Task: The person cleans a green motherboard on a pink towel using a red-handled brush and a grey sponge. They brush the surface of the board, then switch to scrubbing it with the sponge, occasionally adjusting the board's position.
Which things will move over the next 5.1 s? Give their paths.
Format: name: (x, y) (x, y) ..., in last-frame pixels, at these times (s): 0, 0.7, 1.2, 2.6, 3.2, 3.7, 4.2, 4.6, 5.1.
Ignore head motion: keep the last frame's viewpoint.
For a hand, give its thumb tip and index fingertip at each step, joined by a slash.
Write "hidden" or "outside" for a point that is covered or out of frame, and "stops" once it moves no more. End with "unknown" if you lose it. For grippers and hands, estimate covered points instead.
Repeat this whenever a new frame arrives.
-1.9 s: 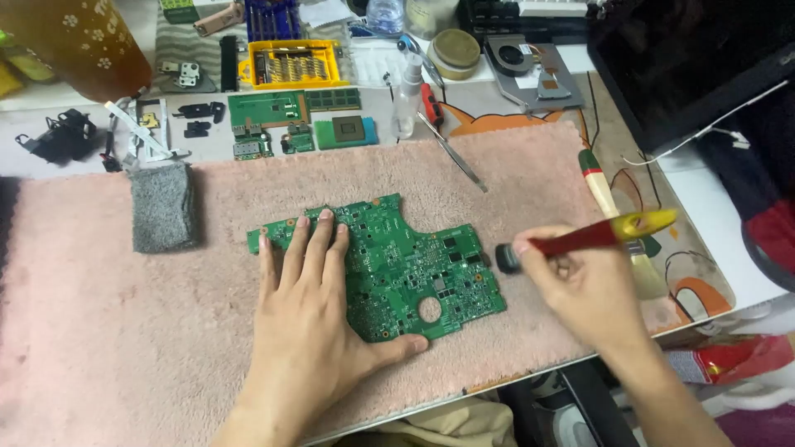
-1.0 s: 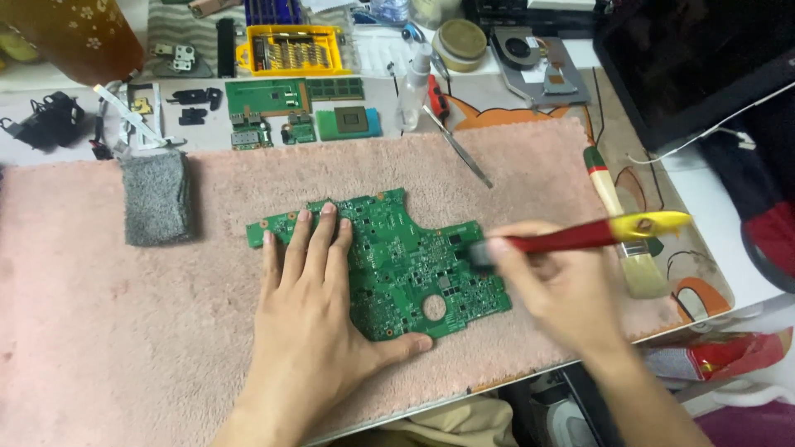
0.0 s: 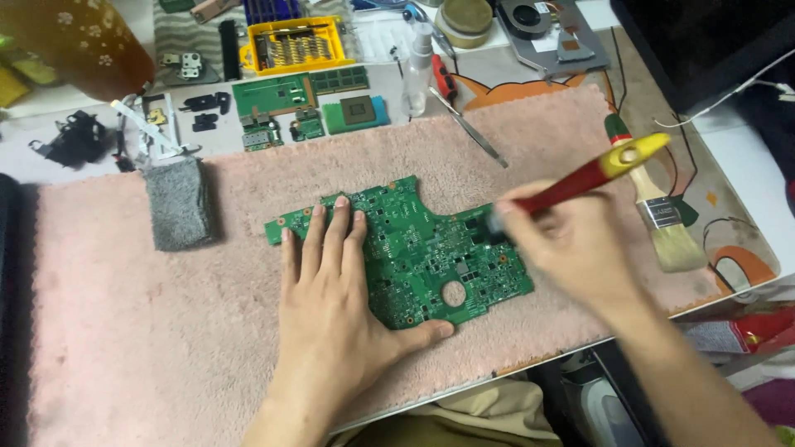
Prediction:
red-handled brush: (571, 186) (539, 182) (458, 188) (473, 287) (469, 289) (410, 215) (373, 149) (380, 207) (402, 284)
left hand: (452, 333)/(356, 215) (457, 328)/(353, 210) (462, 329)/(360, 212) (447, 325)/(352, 200) (456, 331)/(335, 195) (452, 327)/(315, 196) (454, 335)/(319, 198) (452, 332)/(331, 201) (439, 318)/(313, 195)
right hand: (501, 215)/(490, 213) (467, 190)/(456, 180) (432, 220)/(422, 209) (444, 315)/(420, 293) (428, 324)/(410, 302) (390, 248)/(384, 254) (355, 188)/(350, 190) (366, 241)/(364, 242) (390, 313)/(382, 304)

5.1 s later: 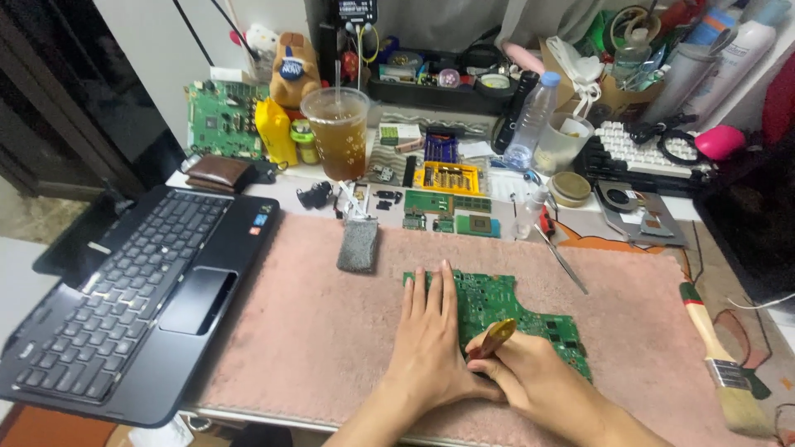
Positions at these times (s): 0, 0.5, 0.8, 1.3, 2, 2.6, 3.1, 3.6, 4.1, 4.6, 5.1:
red-handled brush: (489, 344) (491, 332) (472, 239) (480, 264) (471, 278) (453, 271) (469, 303) (484, 299) (437, 242) (449, 245) (533, 250)
left hand: (507, 393)/(445, 264) (425, 410)/(413, 271) (427, 412)/(425, 279) (428, 408)/(438, 299) (429, 403)/(425, 283) (424, 411)/(400, 268) (425, 413)/(399, 271) (423, 409)/(398, 270) (417, 396)/(436, 310) (431, 385)/(433, 319) (443, 397)/(437, 327)
right hand: (475, 363)/(470, 355) (466, 358)/(463, 350) (456, 269)/(452, 269) (463, 286)/(458, 282) (454, 304)/(445, 295) (439, 293)/(431, 287) (440, 333)/(436, 320) (452, 323)/(450, 310) (423, 267)/(419, 264) (439, 272)/(434, 274) (513, 275)/(505, 273)

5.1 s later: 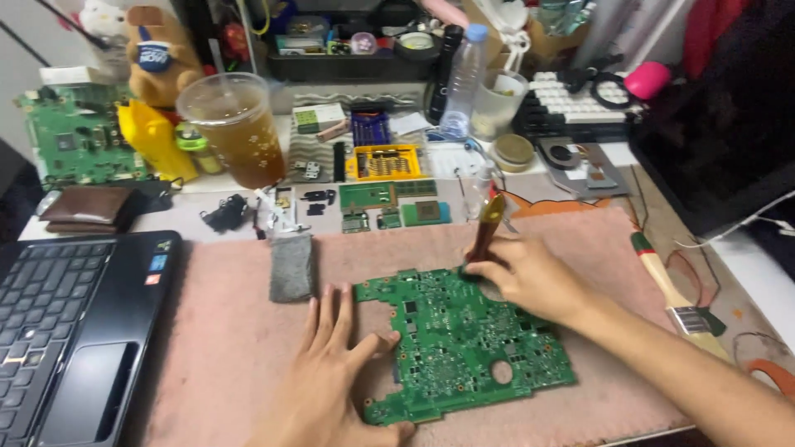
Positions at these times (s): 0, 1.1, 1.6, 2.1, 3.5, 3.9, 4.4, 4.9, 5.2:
red-handled brush: (484, 236) (383, 257) (504, 227) (508, 240) (485, 264) (557, 270) (458, 291) (522, 278) (557, 276)
left hand: (416, 430)/(397, 345) (367, 313)/(333, 243) (369, 317)/(343, 253) (382, 315)/(359, 243) (382, 315)/(374, 244) (379, 316)/(378, 256) stops
right hand: (468, 269)/(459, 266) (354, 285)/(359, 299) (466, 262)/(471, 257) (470, 268)/(472, 263) (426, 290)/(427, 291) (504, 291)/(506, 287) (409, 322)/(407, 315) (466, 301)/(464, 293) (490, 295)/(491, 286)

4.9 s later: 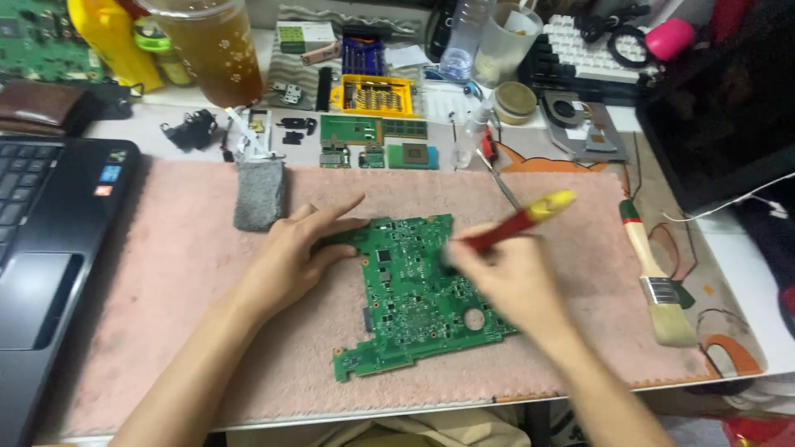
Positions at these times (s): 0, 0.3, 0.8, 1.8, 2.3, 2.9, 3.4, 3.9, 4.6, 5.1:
red-handled brush: (508, 228) (545, 228) (597, 233) (499, 266) (565, 277) (628, 281) (608, 284) (361, 359) (482, 258) (567, 179)
left hand: (355, 252)/(363, 193) (360, 254)/(363, 192) (357, 253)/(359, 183) (365, 258)/(370, 198) (394, 378)/(380, 230) (394, 373)/(385, 235) (381, 299)/(390, 258) (382, 300)/(389, 257) (369, 300)/(371, 299) unknown
right hand: (447, 247)/(446, 239) (473, 242)/(475, 232) (532, 249)/(537, 239) (428, 280)/(428, 271) (501, 296)/(496, 281) (557, 290)/(552, 291) (535, 294)/(531, 294) (334, 359)/(335, 355) (439, 278)/(435, 286) (565, 200)/(568, 187)

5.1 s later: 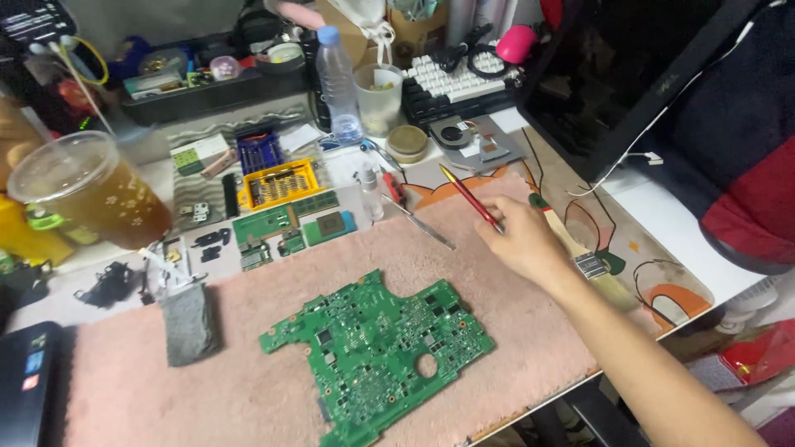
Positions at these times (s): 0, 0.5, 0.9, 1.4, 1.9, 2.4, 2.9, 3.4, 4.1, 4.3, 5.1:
green motherboard: (375, 351) (375, 351) (375, 351) (375, 351) (375, 351) (375, 351) (375, 351) (375, 351) (375, 351) (388, 347) (408, 339)
red-handled brush: (472, 201) (456, 196) (461, 207) (522, 214) (520, 221) stops
grey sponge: (189, 324) (189, 324) (189, 324) (189, 324) (189, 324) (189, 324) (189, 324) (201, 324) (434, 286) (465, 289) (296, 315)
wooden paintbrush with pale bristles: (581, 253) (581, 253) (581, 253) (581, 253) (581, 253) (561, 224) (551, 212) stops
right hand: (477, 222)/(477, 207) (459, 213)/(459, 197) (479, 206)/(477, 191) (532, 234)/(532, 227) (561, 243)/(566, 225) (548, 220)/(536, 195) (493, 242)/(487, 221) (396, 337)/(382, 311) (424, 260)/(414, 258) (444, 257)/(443, 267) (273, 323)/(283, 312)

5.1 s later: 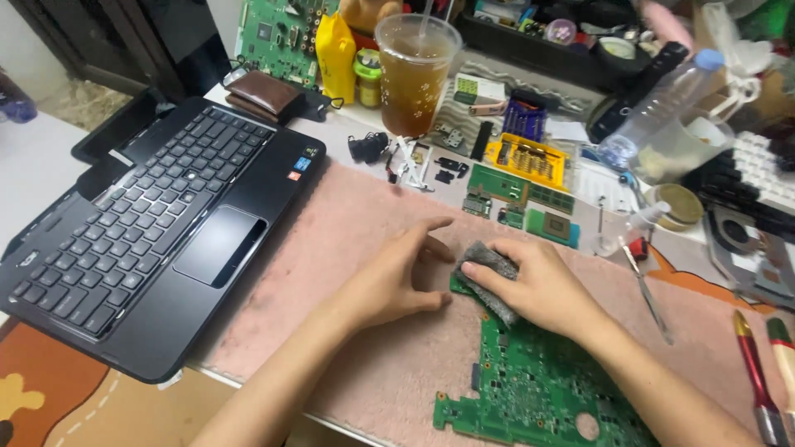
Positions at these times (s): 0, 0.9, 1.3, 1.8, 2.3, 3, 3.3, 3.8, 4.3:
green motherboard: (540, 372) (534, 376) (532, 377) (533, 378) (534, 379) (535, 375) (524, 366) (505, 364) (503, 361)
grey sponge: (489, 278) (475, 282) (475, 278) (475, 275) (481, 280) (678, 391) (679, 385) (640, 358) (597, 366)
left hand: (443, 304)/(453, 224) (452, 301)/(463, 224) (450, 300)/(463, 227) (446, 299)/(464, 229) (448, 300)/(465, 235) (459, 297)/(478, 238) (454, 281)/(479, 229) (442, 286)/(453, 222) (382, 265)/(375, 229)
right hand: (466, 268)/(474, 265) (459, 281)/(460, 275) (464, 282)/(463, 272) (470, 277)/(465, 275) (474, 284)/(469, 280) (643, 360)/(641, 376) (647, 355)/(620, 361) (616, 333)/(596, 340) (576, 341)/(571, 353)

